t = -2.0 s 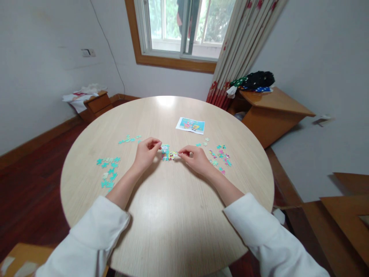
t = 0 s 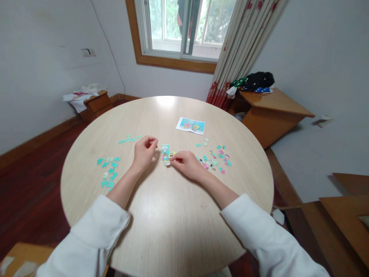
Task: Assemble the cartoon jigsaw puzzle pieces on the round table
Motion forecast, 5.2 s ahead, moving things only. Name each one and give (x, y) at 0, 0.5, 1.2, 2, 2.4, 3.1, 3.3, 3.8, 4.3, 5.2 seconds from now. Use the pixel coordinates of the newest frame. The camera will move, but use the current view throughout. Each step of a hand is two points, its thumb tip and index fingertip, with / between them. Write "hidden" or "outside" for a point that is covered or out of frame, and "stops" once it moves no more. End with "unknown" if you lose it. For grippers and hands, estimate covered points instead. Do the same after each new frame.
yellow-green puzzle piece: (167, 162) (168, 162) (172, 157) (161, 160) (160, 161) (173, 160) (185, 147) (192, 151) stops
left hand: (157, 141)/(157, 143) (157, 141)/(157, 143) (163, 144)/(162, 146) (164, 160)/(163, 160) (162, 161)/(160, 161) (175, 161)/(170, 161) (175, 159)/(169, 158) (161, 141)/(153, 149) stops
right hand: (172, 162)/(169, 163) (173, 161)/(170, 163) (176, 158)/(173, 159) (175, 158)/(172, 159) (176, 158)/(173, 159) (173, 158)/(174, 166) (186, 146)/(187, 153) (192, 149)/(194, 153) (194, 149)/(194, 151) (202, 164)/(203, 161)

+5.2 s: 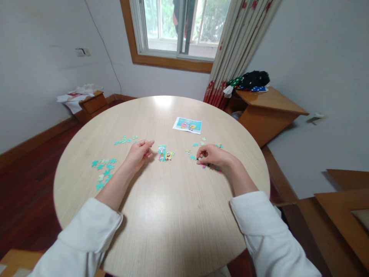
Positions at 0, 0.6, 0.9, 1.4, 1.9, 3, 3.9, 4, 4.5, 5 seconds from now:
puzzle piece with black patch: (199, 160) (197, 160) (193, 159) (184, 153) (178, 153) (169, 156) (162, 149) (163, 150) (169, 156) (178, 146)
left hand: (157, 141)/(146, 149) (156, 141)/(146, 149) (156, 141)/(146, 149) (160, 143)/(152, 151) (167, 151)/(165, 152) (171, 155)/(167, 159) (164, 149)/(161, 153) (165, 151)/(161, 155) (169, 155)/(164, 161) (155, 148)/(160, 148)
right hand: (198, 163)/(198, 160) (197, 164)/(198, 160) (193, 164)/(193, 160) (184, 153)/(182, 151) (178, 155)/(180, 152) (170, 156)/(173, 156) (174, 153)/(176, 154) (175, 153)/(175, 154) (172, 157)/(173, 160) (181, 148)/(182, 151)

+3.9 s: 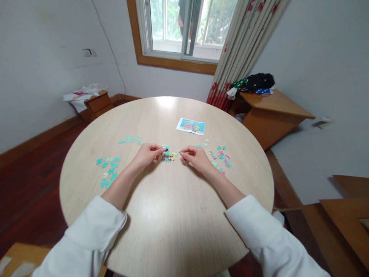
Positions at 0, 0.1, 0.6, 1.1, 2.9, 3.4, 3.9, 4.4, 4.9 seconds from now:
puzzle piece with black patch: (166, 150) (167, 151) (173, 157) (182, 147) (182, 161) (175, 159) (167, 157) (161, 161) (160, 162)
left hand: (168, 150)/(165, 154) (169, 152)/(165, 156) (173, 156)/(168, 162) (159, 149)/(163, 149) unknown
right hand: (178, 154)/(180, 155) (178, 154)/(179, 155) (176, 158)/(177, 161) (185, 149)/(186, 152) (187, 160)/(187, 164) (179, 160)/(179, 164) stops

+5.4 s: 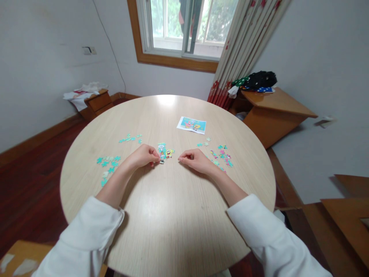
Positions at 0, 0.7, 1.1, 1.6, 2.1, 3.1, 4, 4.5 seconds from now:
puzzle piece with black patch: (161, 161) (171, 162) (171, 161) (172, 159) (171, 159) stops
left hand: (160, 162)/(159, 162) (170, 162)/(167, 161) (171, 160)/(168, 160) (168, 156)/(166, 157) (164, 155)/(165, 152) stops

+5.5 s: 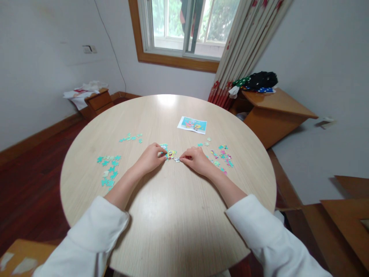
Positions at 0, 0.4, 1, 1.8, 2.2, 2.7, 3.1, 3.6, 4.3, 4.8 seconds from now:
puzzle piece with black patch: (177, 160) (177, 159) (173, 165) (171, 165) stops
right hand: (180, 159)/(180, 162) (180, 160)/(179, 160) (175, 167)/(174, 165) (173, 167)/(172, 164) (172, 166)/(172, 163) (172, 165)/(172, 162) (172, 166)/(172, 163) (172, 166)/(171, 163) (176, 163)/(171, 166) (177, 164)/(172, 167)

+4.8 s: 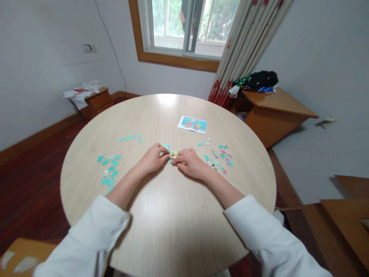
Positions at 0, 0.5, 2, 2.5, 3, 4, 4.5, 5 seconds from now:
yellow-green puzzle piece: hidden (192, 151) (192, 151) (194, 151) (193, 153) (191, 152) (186, 152) (183, 153)
left hand: (170, 155)/(171, 156) (172, 159)/(167, 148) (173, 163)/(170, 148) (166, 156)/(170, 148) (164, 156)/(170, 148) (164, 157)/(170, 148) (164, 155)/(171, 148) (165, 153)/(170, 148)
right hand: (177, 163)/(173, 167) (193, 147)/(187, 148) (196, 150)/(192, 149) (195, 151)/(193, 151) (192, 153)/(192, 152) (192, 154)/(193, 152) (189, 151)/(187, 152) (186, 153)/(185, 152)

